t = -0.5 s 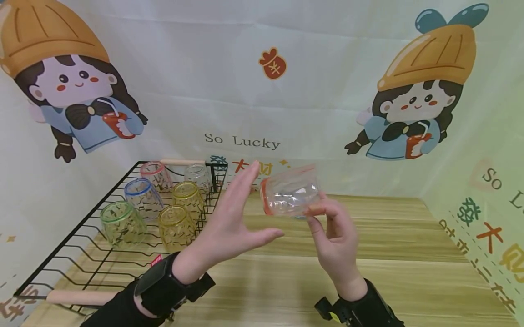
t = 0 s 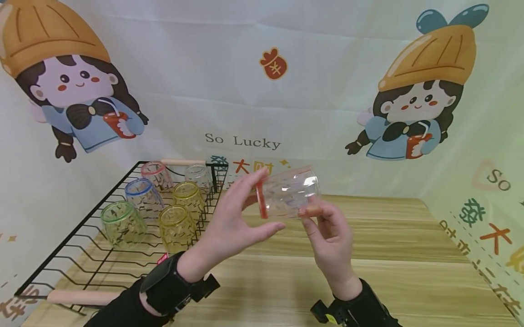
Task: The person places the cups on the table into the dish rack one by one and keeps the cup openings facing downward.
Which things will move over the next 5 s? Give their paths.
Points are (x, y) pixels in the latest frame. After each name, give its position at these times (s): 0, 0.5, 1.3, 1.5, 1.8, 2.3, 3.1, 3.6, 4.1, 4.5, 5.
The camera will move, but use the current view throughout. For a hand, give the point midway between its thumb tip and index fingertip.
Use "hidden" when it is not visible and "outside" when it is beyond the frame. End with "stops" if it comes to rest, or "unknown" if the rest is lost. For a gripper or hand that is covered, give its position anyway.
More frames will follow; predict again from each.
pink-tinted glass cup: (287, 193) (287, 195) (278, 191) (270, 192) (259, 193) (244, 190) (208, 192) (188, 201) (170, 212) (153, 218) (131, 228)
left hand: (269, 195) (268, 197) (261, 191) (254, 189) (244, 191) (229, 187) (197, 187) (179, 193) (163, 202) (148, 208) (133, 215)

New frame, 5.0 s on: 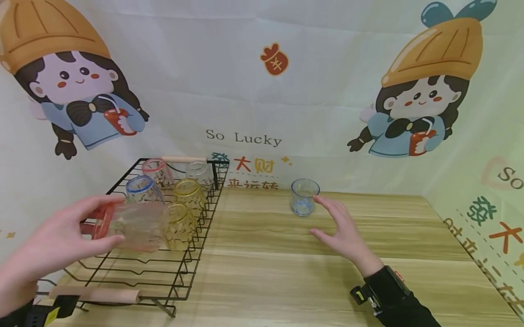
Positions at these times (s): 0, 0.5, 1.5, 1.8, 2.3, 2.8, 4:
pink-tinted glass cup: (131, 226) (123, 239) (106, 252) (104, 253) (104, 253) (104, 253) (99, 255)
left hand: (133, 213) (126, 226) (106, 237) (104, 237) (106, 235) (109, 234) (115, 219)
right hand: (303, 210) (303, 210) (304, 210) (303, 207) (303, 204) (302, 204) (300, 198)

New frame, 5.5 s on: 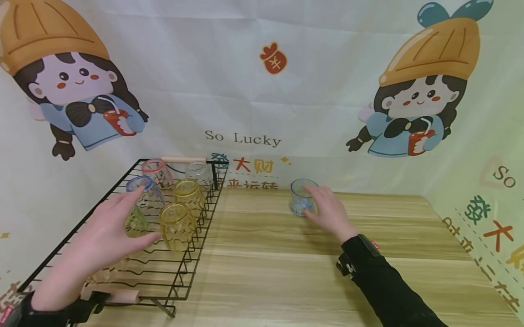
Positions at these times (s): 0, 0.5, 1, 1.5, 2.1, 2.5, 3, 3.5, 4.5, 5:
blue-tinted glass cup: (303, 197) (303, 197) (303, 197) (304, 198) (304, 198) (304, 195) (302, 192) (297, 188) (277, 194) (268, 200)
left hand: (157, 206) (171, 209) (186, 211) (201, 211) (213, 208) (220, 205) (230, 202) (235, 200) (246, 201) (247, 202)
right hand: (295, 197) (293, 198) (292, 199) (294, 197) (298, 201) (298, 200) (299, 198) (297, 196) (283, 207) (279, 212)

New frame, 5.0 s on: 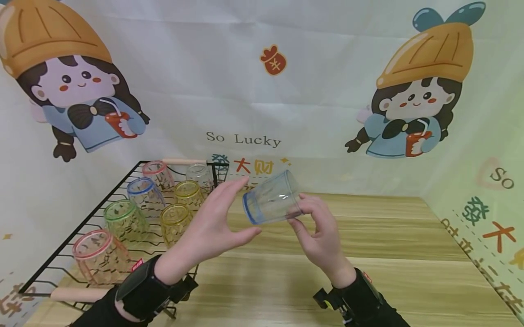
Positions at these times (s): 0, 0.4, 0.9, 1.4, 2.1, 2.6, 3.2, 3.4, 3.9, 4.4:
blue-tinted glass cup: (272, 198) (270, 199) (268, 200) (246, 201) (211, 210) (183, 222) (163, 242) (157, 250) (157, 255) (160, 259)
left hand: (250, 201) (251, 202) (249, 201) (229, 200) (200, 204) (178, 215) (161, 231) (157, 237) (155, 242) (158, 245)
right hand: (282, 211) (279, 213) (276, 215) (278, 215) (292, 217) (301, 223) (303, 226) stops

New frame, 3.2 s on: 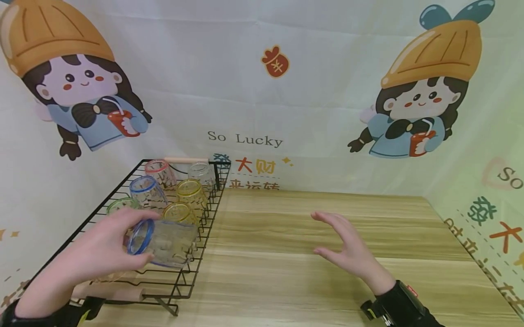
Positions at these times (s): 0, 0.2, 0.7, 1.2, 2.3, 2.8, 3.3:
blue-tinted glass cup: (164, 242) (158, 249) (158, 254) (161, 257) (164, 263) stops
left hand: (162, 230) (158, 236) (156, 241) (159, 243) (174, 246) (180, 231) (197, 213)

